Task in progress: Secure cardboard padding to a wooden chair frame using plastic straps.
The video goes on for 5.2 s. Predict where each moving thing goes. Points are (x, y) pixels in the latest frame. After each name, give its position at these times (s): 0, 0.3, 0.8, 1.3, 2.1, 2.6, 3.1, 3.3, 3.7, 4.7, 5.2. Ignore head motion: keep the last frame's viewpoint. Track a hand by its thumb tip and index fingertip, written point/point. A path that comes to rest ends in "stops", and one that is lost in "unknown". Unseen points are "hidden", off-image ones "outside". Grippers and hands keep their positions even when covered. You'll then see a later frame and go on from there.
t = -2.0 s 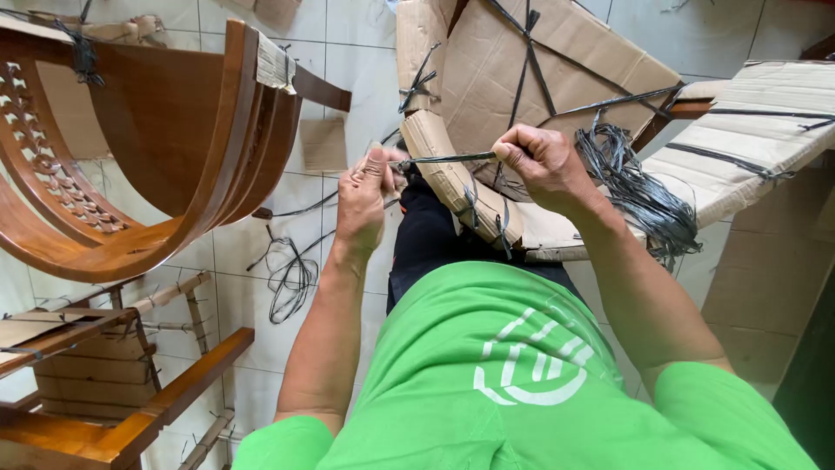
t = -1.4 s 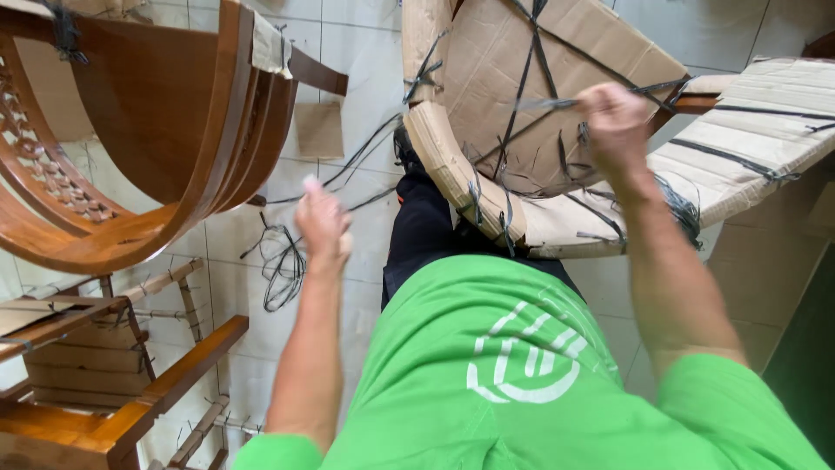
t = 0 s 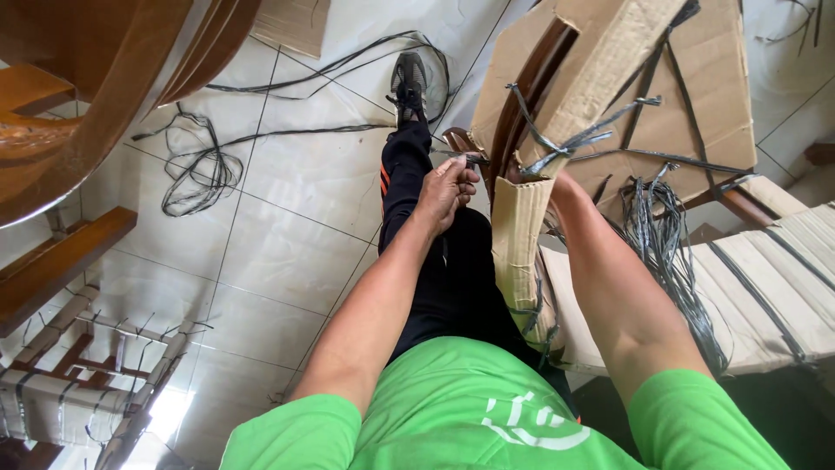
dark plastic strap: (480, 159) (467, 173) (440, 188) (452, 248) (471, 295) (455, 291) (471, 276) (449, 284) (440, 278) (431, 317) (441, 315)
left hand: (462, 159)/(472, 157) (440, 168)/(454, 170) (269, 232)/(291, 229) (419, 264)/(431, 269) (465, 300)/(461, 302) (443, 276)/(449, 274) (454, 283)/(451, 283) (447, 285)/(446, 289) (441, 259)/(428, 275) (441, 336)/(425, 310) (435, 315)/(427, 321)
right hand: (499, 159)/(502, 167) (492, 170)/(497, 182) (543, 186)/(540, 202) (475, 244)/(477, 242) (491, 309)/(479, 280) (477, 295)/(475, 307) (519, 289)/(514, 256) (463, 295)/(455, 258) (446, 290)/(451, 280) (438, 323)/(434, 322) (442, 326)/(446, 330)

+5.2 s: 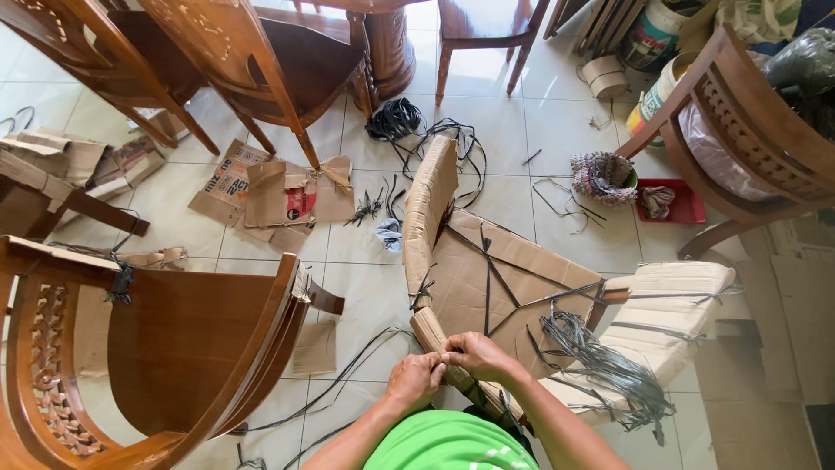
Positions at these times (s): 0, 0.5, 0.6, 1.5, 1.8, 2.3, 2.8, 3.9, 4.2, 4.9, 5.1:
dark plastic strap: (442, 359) (459, 353) (467, 357) (457, 354) (458, 355) (446, 341) (450, 335) (455, 349) stops
left hand: (440, 366)/(436, 377) (445, 365)/(439, 370) (454, 362)/(449, 374) (463, 363)/(462, 364) (465, 362)/(466, 362) (461, 347)/(462, 354) (455, 356)/(447, 337) (451, 358)/(451, 343) (457, 358)/(456, 349) (454, 356)/(451, 356) (455, 363)/(452, 359)
right hand: (445, 361)/(449, 365) (479, 346)/(480, 360) (492, 349)/(495, 364) (473, 325)/(458, 326) (466, 347)/(462, 353) (461, 355)/(460, 356) (459, 348)/(462, 345) (459, 354)/(459, 356) stops

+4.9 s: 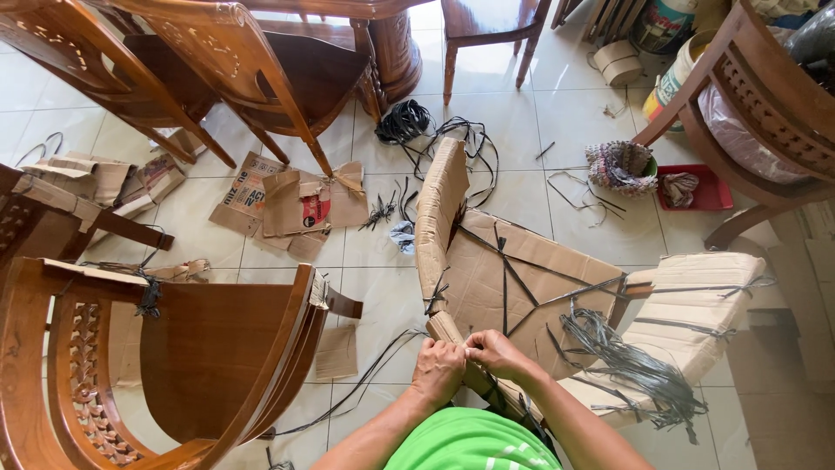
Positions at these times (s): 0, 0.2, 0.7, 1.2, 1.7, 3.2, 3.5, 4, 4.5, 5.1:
dark plastic strap: (466, 354) (463, 354) (464, 355) (464, 356) (444, 347) (423, 328) (426, 329) (452, 331) stops
dark plastic strap: hidden hidden hidden hidden hidden hidden hidden (719, 349) (715, 304) (595, 281)
left hand: (460, 356)/(458, 355) (462, 362)/(458, 359) (463, 370)/(457, 374) (457, 374)/(458, 374) (455, 362)/(441, 371) (424, 339)/(413, 352) (429, 340)/(417, 354) (480, 315)/(477, 326) (655, 331)/(672, 277) (578, 239)/(582, 250)
right hand: (466, 354)/(467, 358) (465, 354)/(467, 359) (471, 346)/(475, 357) (471, 345)/(476, 355) (500, 361)/(499, 363) (619, 361)/(616, 356) (610, 355)/(610, 359) (733, 304)/(720, 292) (727, 283)/(715, 268) (616, 352)/(628, 316)

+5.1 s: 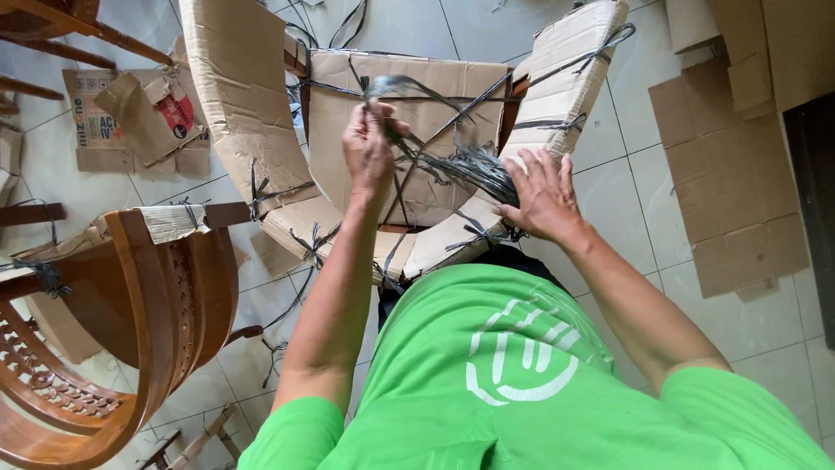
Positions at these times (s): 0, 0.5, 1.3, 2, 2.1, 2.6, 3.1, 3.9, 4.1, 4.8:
dark plastic strap: (415, 146) (371, 144) (266, 185) (347, 178) (360, 156) (407, 153) (295, 136) (227, 205) (168, 234) (212, 255)
left hand: (369, 100)/(389, 111) (273, 93)/(295, 96) (85, 145)/(133, 138) (272, 154)/(304, 106) (321, 175)/(341, 116) (344, 167)/(355, 172) (236, 153)/(257, 152) (178, 228)/(207, 232) (121, 250)/(136, 268) (120, 288)/(129, 299)
right hand: (495, 208)/(507, 160) (506, 186)/(508, 162) (498, 192)/(511, 156) (379, 201)/(379, 206) (383, 196)/(377, 205) (482, 115)/(472, 127) (592, 140)/(590, 146) (227, 255)/(176, 167) (203, 219)/(229, 235) (339, 189)/(349, 209)

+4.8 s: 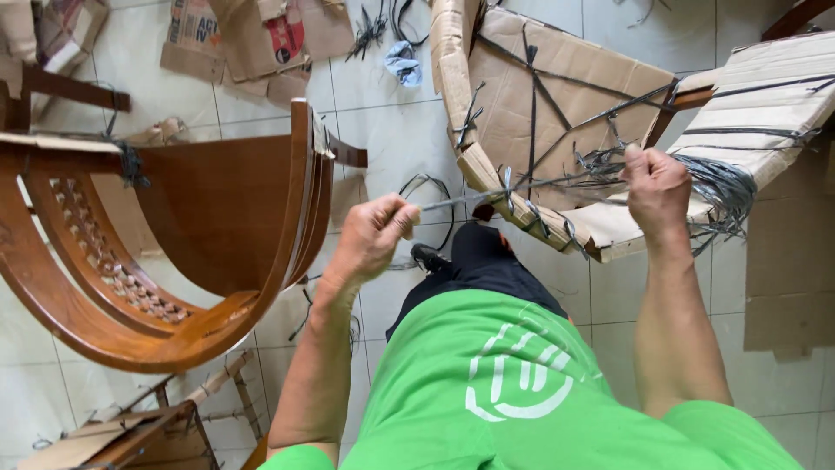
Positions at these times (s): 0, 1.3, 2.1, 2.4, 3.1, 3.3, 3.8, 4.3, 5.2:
dark plastic strap: (489, 195) (563, 74) (508, 93) (494, 98) (466, 52) (480, 29) (542, 16) (513, 42) (517, 28)
left hand: (417, 210)/(416, 225) (536, 62)/(529, 64) (458, 113)/(461, 117) (477, 83)/(483, 92) (366, 37)/(378, 48) outside/(406, 14) (563, 4)/(544, 18) (502, 56)/(512, 46) (518, 40)/(517, 52)
right hand: (632, 149)/(625, 171) (603, 78)/(598, 80) (534, 86)/(531, 84) (519, 87)/(520, 87) (578, 61)/(577, 74) (595, 60)/(588, 74) (520, 55)/(514, 59) (530, 24)/(517, 36) (539, 1)/outside

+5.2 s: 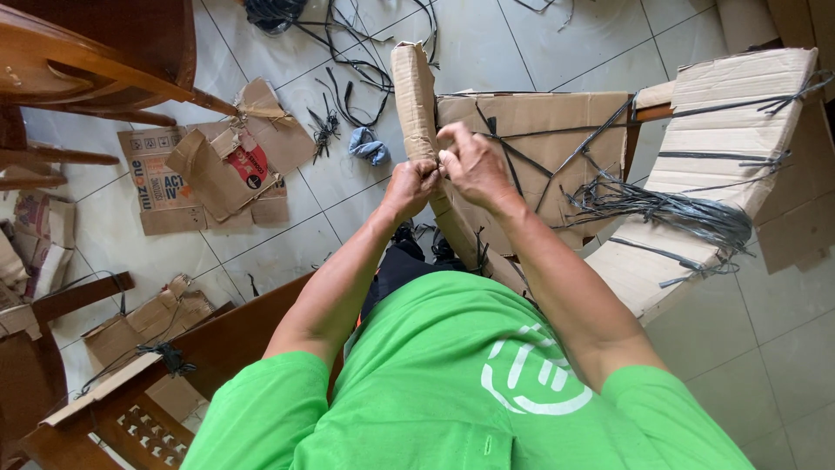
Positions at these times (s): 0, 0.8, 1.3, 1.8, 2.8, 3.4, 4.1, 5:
dark plastic strap: (437, 168) (426, 168) (425, 191) (438, 203) (433, 200) (423, 185) (431, 178) (450, 174)
left hand: (441, 172)/(445, 180) (428, 157)/(423, 172) (422, 174)/(429, 192) (428, 169)/(428, 169) (438, 202)/(433, 216) (391, 181)/(397, 191) (413, 184)/(404, 192) (418, 174)/(414, 182)
right hand: (448, 152)/(443, 136) (436, 178)/(432, 173) (444, 200)/(425, 189) (445, 212)/(439, 212) (440, 197)/(439, 200) (433, 180)/(431, 186) (451, 168)/(451, 174) (497, 150)/(496, 164)

